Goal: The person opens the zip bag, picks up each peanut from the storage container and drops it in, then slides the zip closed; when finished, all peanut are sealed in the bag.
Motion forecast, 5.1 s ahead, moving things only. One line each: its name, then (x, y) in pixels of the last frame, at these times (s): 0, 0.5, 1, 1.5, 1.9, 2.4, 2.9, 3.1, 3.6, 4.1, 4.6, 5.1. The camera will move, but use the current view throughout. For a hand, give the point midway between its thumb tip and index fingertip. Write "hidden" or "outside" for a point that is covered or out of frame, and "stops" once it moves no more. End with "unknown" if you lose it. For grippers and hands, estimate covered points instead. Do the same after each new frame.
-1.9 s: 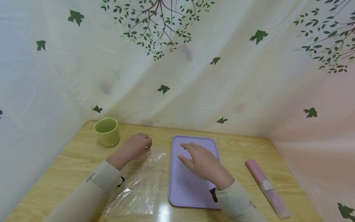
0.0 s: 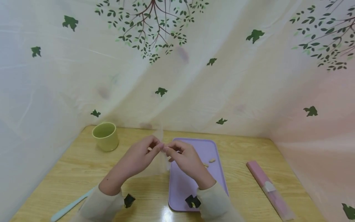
clear plastic zip bag: (154, 157) (157, 155) (157, 155) (155, 153) (155, 153) (146, 142) (134, 151) (146, 153) (145, 163) (143, 172) (146, 164) (146, 162)
left hand: (164, 147) (163, 150) (162, 150) (158, 143) (151, 146) (131, 134) (144, 141) (150, 144) (158, 153) (156, 158) (157, 150) (156, 148)
right hand: (164, 150) (163, 152) (162, 152) (163, 153) (166, 152) (175, 152) (164, 151) (170, 153) (172, 159) (189, 141) (214, 144) (214, 158)

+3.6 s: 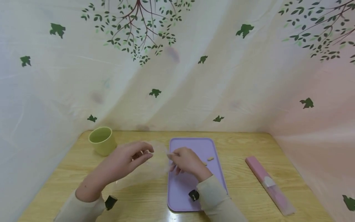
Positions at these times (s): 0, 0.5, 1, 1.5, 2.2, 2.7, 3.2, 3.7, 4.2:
clear plastic zip bag: (141, 165) (140, 174) (143, 166) (143, 164) (144, 162) (143, 162) stops
peanut in shell: (210, 158) (210, 158) (210, 158) (210, 158) (209, 159) (208, 159) (208, 152) (193, 141) (174, 146)
right hand: (169, 160) (184, 140) (210, 142) (212, 156) (211, 160) (210, 159) (209, 153) (194, 136) (175, 144)

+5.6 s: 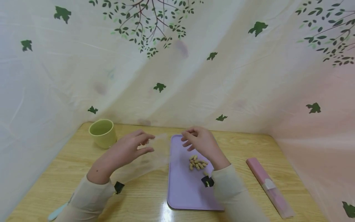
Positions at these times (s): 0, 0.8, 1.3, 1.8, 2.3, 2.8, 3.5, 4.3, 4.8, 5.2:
peanut in shell: (195, 158) (195, 158) (194, 156) (194, 156) (193, 156) (188, 146) (173, 146) hidden hidden hidden
right hand: (182, 134) (198, 152) (196, 157) (196, 158) (196, 157) (189, 146) (175, 147) (176, 147) (188, 141) (191, 150)

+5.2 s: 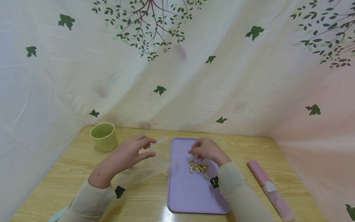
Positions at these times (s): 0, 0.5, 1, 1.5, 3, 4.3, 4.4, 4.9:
peanut in shell: (191, 160) (190, 160) (190, 161) (190, 160) (173, 152) hidden hidden hidden
right hand: (191, 152) (193, 160) (192, 161) (192, 160) (172, 154) (178, 148) (183, 145) (202, 154)

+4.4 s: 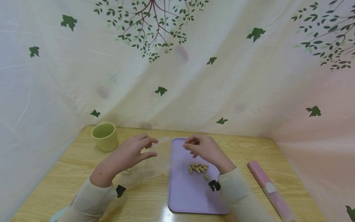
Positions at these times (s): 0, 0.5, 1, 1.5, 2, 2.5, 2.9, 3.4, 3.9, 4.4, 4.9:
peanut in shell: (204, 165) (204, 165) (204, 165) (203, 165) (200, 165) (201, 160) (194, 154) (180, 151) (175, 157) hidden hidden
right hand: (184, 146) (203, 155) (207, 164) (205, 166) (202, 167) (203, 162) (195, 157) (180, 154) (175, 155) (178, 153) (192, 149)

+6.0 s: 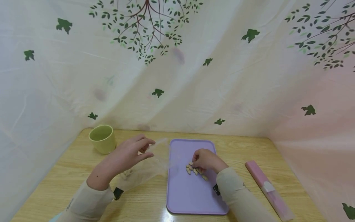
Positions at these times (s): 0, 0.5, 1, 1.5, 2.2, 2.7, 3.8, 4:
peanut in shell: (191, 163) (191, 162) (191, 151) (181, 148) (173, 150) hidden hidden hidden
right hand: (194, 165) (194, 165) (192, 154) (182, 151) (175, 154) (175, 153) (206, 168) (206, 169)

